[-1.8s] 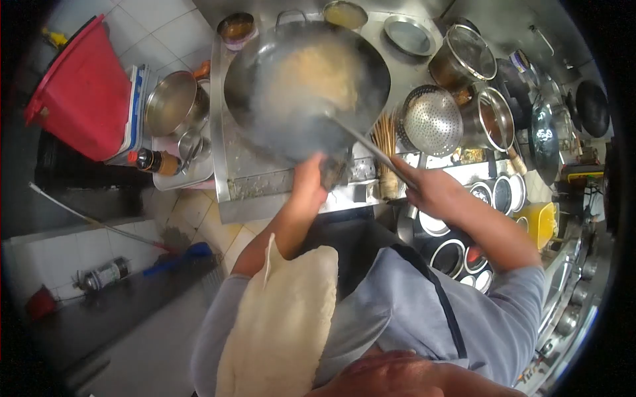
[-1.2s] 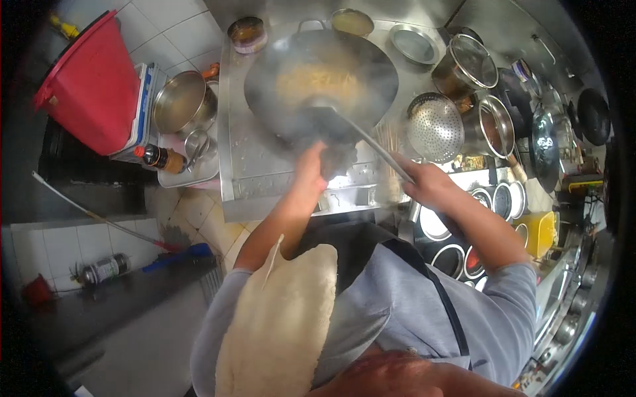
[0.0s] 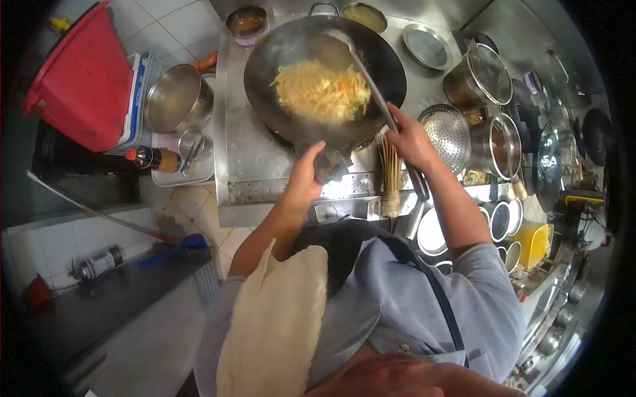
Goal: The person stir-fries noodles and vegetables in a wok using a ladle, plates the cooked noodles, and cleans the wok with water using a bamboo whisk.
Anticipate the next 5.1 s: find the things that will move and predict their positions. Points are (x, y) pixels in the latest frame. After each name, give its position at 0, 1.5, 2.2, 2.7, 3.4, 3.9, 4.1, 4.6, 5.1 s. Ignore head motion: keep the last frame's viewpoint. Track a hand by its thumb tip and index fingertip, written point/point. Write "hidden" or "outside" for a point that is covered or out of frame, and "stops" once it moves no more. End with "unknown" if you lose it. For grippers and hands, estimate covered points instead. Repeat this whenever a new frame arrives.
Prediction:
long-handled steel ladle: (376, 94) (381, 123) (375, 94) (366, 102) (319, 16) (376, 95) (373, 104) stops
dark grey rag: (330, 163) (310, 190) (289, 204) (286, 207) (274, 211) (284, 209) stops
left hand: (319, 142)/(329, 147) (304, 176)/(314, 177) (283, 195)/(288, 192) (277, 199)/(286, 196) (268, 205)/(275, 201) (280, 204)/(285, 198) (281, 205)/(286, 200) (282, 205)/(287, 200) (286, 202)/(289, 197)
right hand: (390, 134)/(391, 107) (417, 170)/(405, 137) (381, 115)/(375, 100) (374, 120)/(366, 111) (326, 40)/(328, 24) (382, 116)/(374, 103) (378, 122)/(370, 112) (379, 117)/(372, 115) (384, 135)/(380, 111)

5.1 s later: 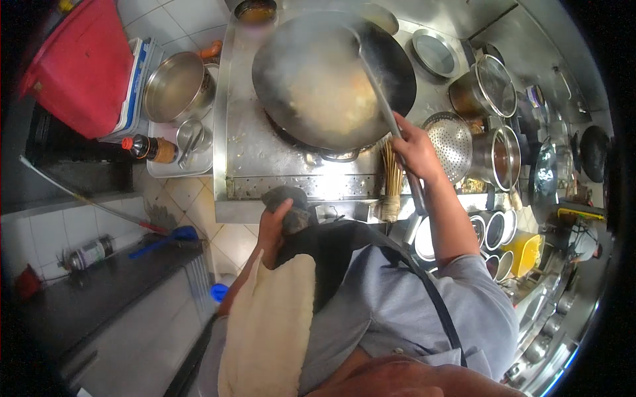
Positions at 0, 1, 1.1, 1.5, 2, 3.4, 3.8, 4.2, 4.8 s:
long-handled steel ladle: (384, 104) (369, 68) (351, 42) (384, 70) (380, 105) (390, 97) (372, 106) (364, 75) (383, 62)
dark grey rag: (290, 206) (286, 204) (285, 205) (288, 207) (296, 207) (337, 179) (316, 194) (314, 188) (335, 168)
left hand: (288, 201)/(291, 197) (284, 199)/(288, 196) (283, 198)/(287, 194) (285, 202)/(287, 195) (291, 201)/(293, 195) (327, 164)/(338, 168) (305, 183)/(317, 186) (301, 178)/(317, 181) (327, 147)/(337, 150)
right hand: (394, 140)/(391, 115) (382, 78)/(383, 89) (359, 51)/(359, 61) (386, 90)/(379, 81) (384, 126)/(377, 119) (391, 122)/(384, 106) (378, 129)/(373, 128) (372, 78)/(371, 91) (384, 88)/(383, 69)

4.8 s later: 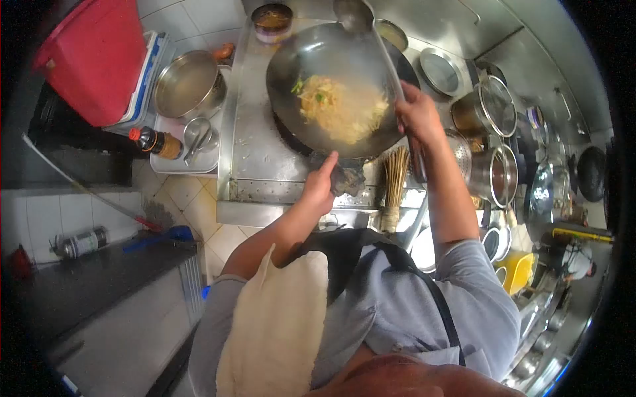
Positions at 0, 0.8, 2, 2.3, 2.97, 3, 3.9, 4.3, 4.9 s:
large black wok: (343, 91) (343, 91) (339, 106) (338, 113) (343, 92) (344, 92) (344, 89) (338, 114) (342, 94)
long-handled steel ladle: (394, 77) (385, 114) (400, 196) (381, 155) (406, 132) (407, 128) (405, 176) (386, 157) (406, 184)
dark grey rag: (341, 176) (329, 189) (342, 195) (331, 216) (338, 178) (338, 178) (351, 173) (344, 206) (353, 175)
noodles with vegetables: (341, 108) (341, 108) (341, 118) (347, 95) (342, 91) (342, 89) (356, 92) (344, 107) (347, 100)
left hand: (335, 155)/(343, 159) (319, 174)/(330, 178) (338, 173)/(340, 173) (329, 199)/(334, 196) (334, 159)/(338, 162) (332, 160)/(335, 162) (345, 156)/(349, 158) (336, 195)/(341, 199) (343, 157)/(347, 160)
right hand: (394, 102)/(393, 85) (392, 132)/(391, 136) (440, 256)/(433, 215) (408, 215)/(406, 182) (423, 187)/(423, 157) (420, 180)/(421, 150) (440, 238)/(438, 200) (414, 209)/(409, 177) (435, 244)/(434, 210)

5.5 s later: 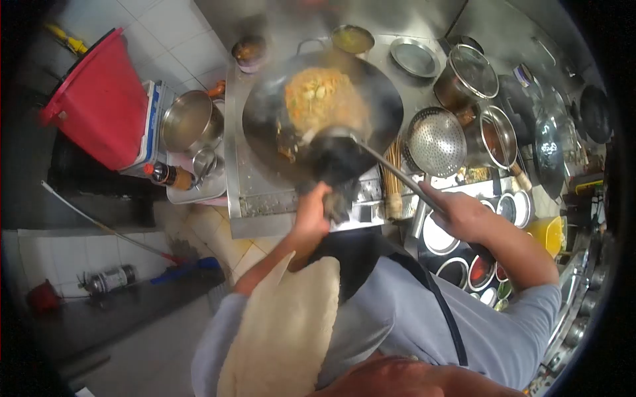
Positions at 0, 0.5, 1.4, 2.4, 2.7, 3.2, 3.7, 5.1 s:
large black wok: (323, 119) (318, 124) (320, 97) (321, 99) (319, 115) (316, 115) (322, 112) (342, 108)
long-handled steel ladle: (388, 166) (376, 140) (403, 126) (365, 118) (376, 143) (374, 155) (384, 154) (436, 324)
dark grey rag: (338, 202) (332, 217) (330, 171) (336, 170) (337, 187) (336, 190) (333, 182) (317, 165)
noodles with vegetables: (322, 105) (313, 67) (317, 98) (322, 103) (321, 104) (311, 115) (318, 115) (333, 109)
left hand: (326, 177)/(332, 180) (322, 202)/(327, 202) (322, 157)/(326, 159) (330, 157)/(335, 158) (327, 175)/(335, 177) (326, 180)/(334, 182) (328, 166)/(329, 168) (316, 149)/(323, 150)
right hand: (435, 213)/(421, 178) (420, 194)/(407, 159) (458, 156)/(437, 130) (433, 143)/(407, 121) (430, 172)/(415, 152) (421, 190)/(410, 164) (395, 214)/(403, 204) (390, 353)/(399, 350)

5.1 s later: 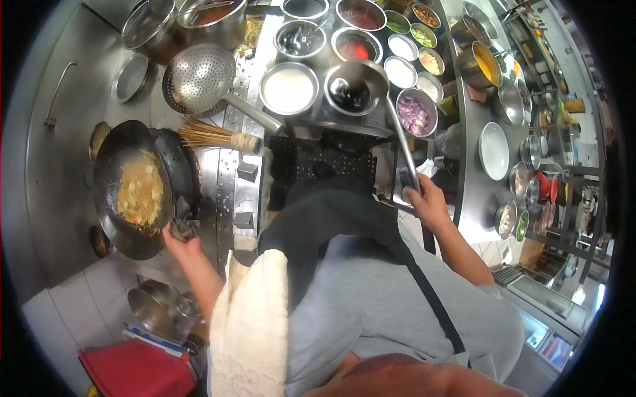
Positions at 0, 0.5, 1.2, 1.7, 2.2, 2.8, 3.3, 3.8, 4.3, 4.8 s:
large black wok: (134, 189) (130, 196) (126, 204) (125, 202) (139, 219) (136, 210) (132, 206) (124, 207) (130, 203) (139, 217)
long-handled steel ladle: (396, 124) (372, 109) (139, 162) (134, 164) (161, 181) (167, 172) (153, 156) (138, 177) (135, 186) (157, 181)
dark grey rag: (183, 220) (187, 221) (187, 216) (183, 213) (204, 224) (201, 210) (195, 211) (181, 214) (190, 211) (206, 218)
noodles with vegetables: (140, 191) (135, 199) (127, 206) (127, 211) (136, 228) (129, 220) (132, 220) (128, 225) (127, 217) (123, 216)
left hand: (167, 220)/(171, 212) (165, 221)/(172, 214) (171, 221)/(175, 214) (165, 220)/(171, 210) (185, 229)/(186, 222) (188, 221)/(191, 214) (180, 218)/(184, 212) (161, 223)/(166, 213) (177, 214)/(180, 211) (194, 225)/(197, 219)
right hand: (411, 192)/(413, 178) (396, 186)/(394, 167) (162, 163)/(149, 154) (147, 154)/(135, 154) (195, 132)/(169, 142) (203, 125)/(175, 137) (205, 147)/(178, 137) (168, 149)/(149, 154) (153, 142)/(136, 156) (195, 147)/(171, 151)

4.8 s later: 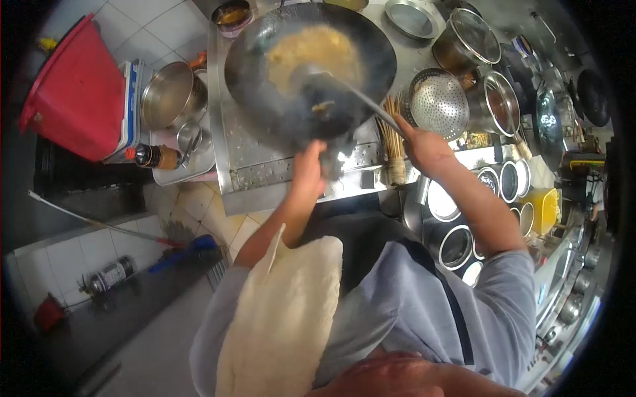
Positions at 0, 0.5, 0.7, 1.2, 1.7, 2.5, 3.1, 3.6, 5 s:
large black wok: (310, 77) (318, 72) (313, 82) (318, 56) (316, 54) (303, 90) (311, 79) (312, 87) (320, 87)
long-handled steel ladle: (366, 101) (372, 99) (372, 100) (382, 55) (373, 68) (376, 121) (390, 123) (392, 143) (364, 155)
dark grey rag: (334, 162) (337, 167) (331, 184) (323, 132) (335, 132) (317, 194) (317, 170) (330, 183) (318, 193)
noodles with vegetables: (313, 60) (319, 62) (305, 48) (314, 59) (312, 62) (299, 73) (300, 82) (308, 88) (324, 101)
left hand: (323, 150)/(327, 150) (327, 155)/(332, 156) (322, 169)/(325, 171) (310, 111)/(319, 114) (323, 112)/(333, 117) (308, 175)/(319, 176) (307, 153)/(317, 158) (320, 155)/(333, 157) (314, 177)/(316, 188)
right hand: (413, 147)/(402, 117) (419, 145)/(406, 117) (417, 167)/(414, 134) (396, 90)/(396, 71) (437, 112)/(420, 85) (427, 185)/(422, 149) (427, 189)/(429, 163) (457, 186)/(443, 151) (383, 188)/(366, 173)

